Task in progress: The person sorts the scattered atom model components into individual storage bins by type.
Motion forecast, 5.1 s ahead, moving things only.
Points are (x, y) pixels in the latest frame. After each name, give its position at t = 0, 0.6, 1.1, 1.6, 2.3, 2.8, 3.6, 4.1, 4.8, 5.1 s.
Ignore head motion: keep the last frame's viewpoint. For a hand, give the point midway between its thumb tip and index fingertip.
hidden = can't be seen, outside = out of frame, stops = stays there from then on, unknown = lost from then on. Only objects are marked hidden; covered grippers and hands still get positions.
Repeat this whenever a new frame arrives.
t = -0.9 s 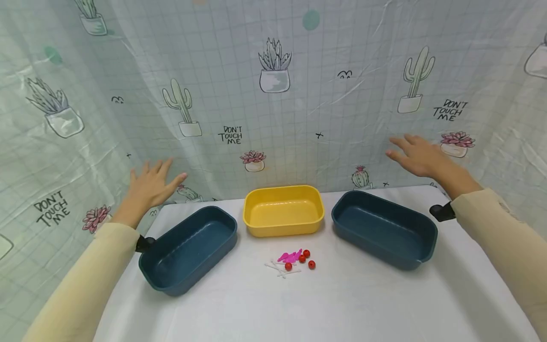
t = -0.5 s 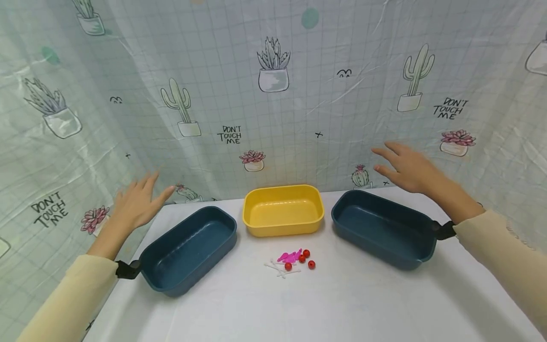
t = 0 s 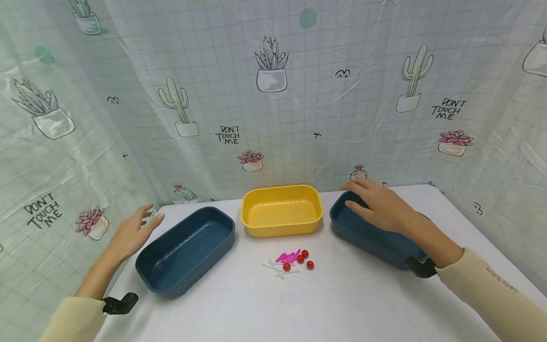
white cotton swab: (288, 274) (288, 274) (288, 274) (288, 274) (288, 274) (287, 276) (284, 265) (280, 257) (241, 237) (218, 234)
left hand: (154, 211) (157, 236) (158, 236) unknown
right hand: (342, 197) (314, 230) (295, 258) (293, 267) (293, 274) (293, 275) (291, 264) (283, 256) (247, 235) (226, 231)

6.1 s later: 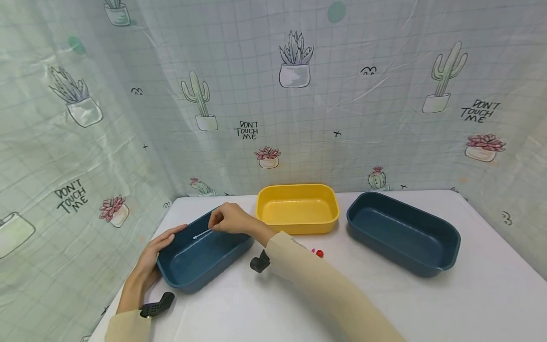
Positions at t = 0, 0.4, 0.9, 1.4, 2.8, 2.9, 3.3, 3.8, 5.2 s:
right hand: (209, 230) (205, 232) (207, 236) (209, 238) (208, 236) (208, 235) (210, 228) (217, 222) (283, 265)

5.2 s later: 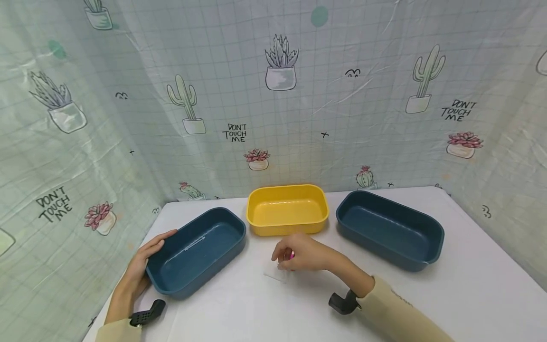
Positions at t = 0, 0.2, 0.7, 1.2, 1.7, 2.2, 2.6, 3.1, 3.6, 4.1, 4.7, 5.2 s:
white cotton swab: (274, 277) (274, 277) (274, 277) (275, 277) (272, 284) (271, 282) (270, 280) (268, 274) (257, 260) (238, 242) (217, 232) (205, 233)
right hand: (274, 265) (278, 273) (279, 281) (279, 283) (280, 283) (279, 279) (279, 275) (277, 272) (266, 259) (246, 244) (225, 232) (212, 231)

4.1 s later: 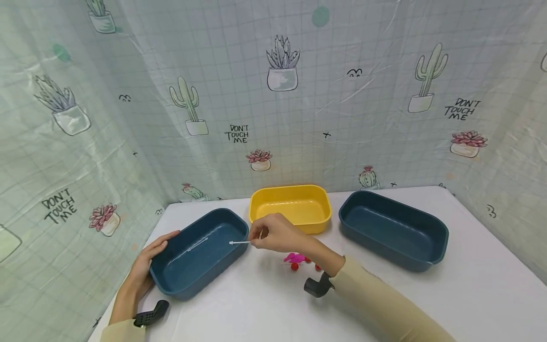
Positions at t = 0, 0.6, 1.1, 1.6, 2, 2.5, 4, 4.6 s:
white cotton swab: (240, 242) (219, 233) (208, 233) (200, 236) (199, 241) (198, 244) stops
right hand: (249, 244) (227, 233) (215, 232) (206, 233) (204, 237) (204, 241) stops

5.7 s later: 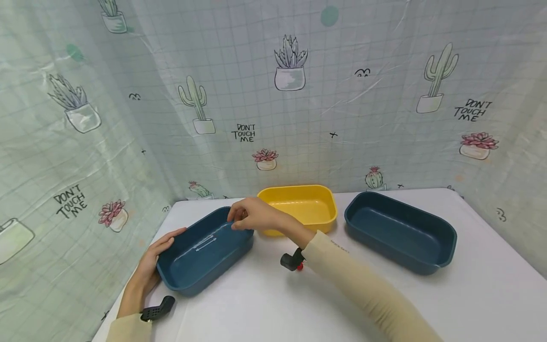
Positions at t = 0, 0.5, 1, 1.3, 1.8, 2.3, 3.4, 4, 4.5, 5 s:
white cotton swab: hidden (292, 264) (292, 264) hidden hidden hidden (284, 274) (281, 272) (279, 268) (276, 266)
right hand: (228, 227) (256, 235) (281, 256) (286, 264) (287, 270) (287, 273) (292, 272) (289, 268) (287, 266) (284, 266)

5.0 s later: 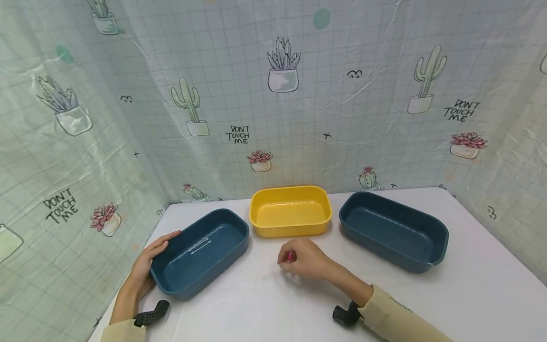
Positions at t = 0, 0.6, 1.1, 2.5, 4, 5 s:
white cotton swab: (272, 267) (270, 263) (261, 248) (202, 239) (203, 252) (211, 260)
right hand: (279, 267) (278, 264) (266, 248) (205, 234) (207, 245) (206, 240)

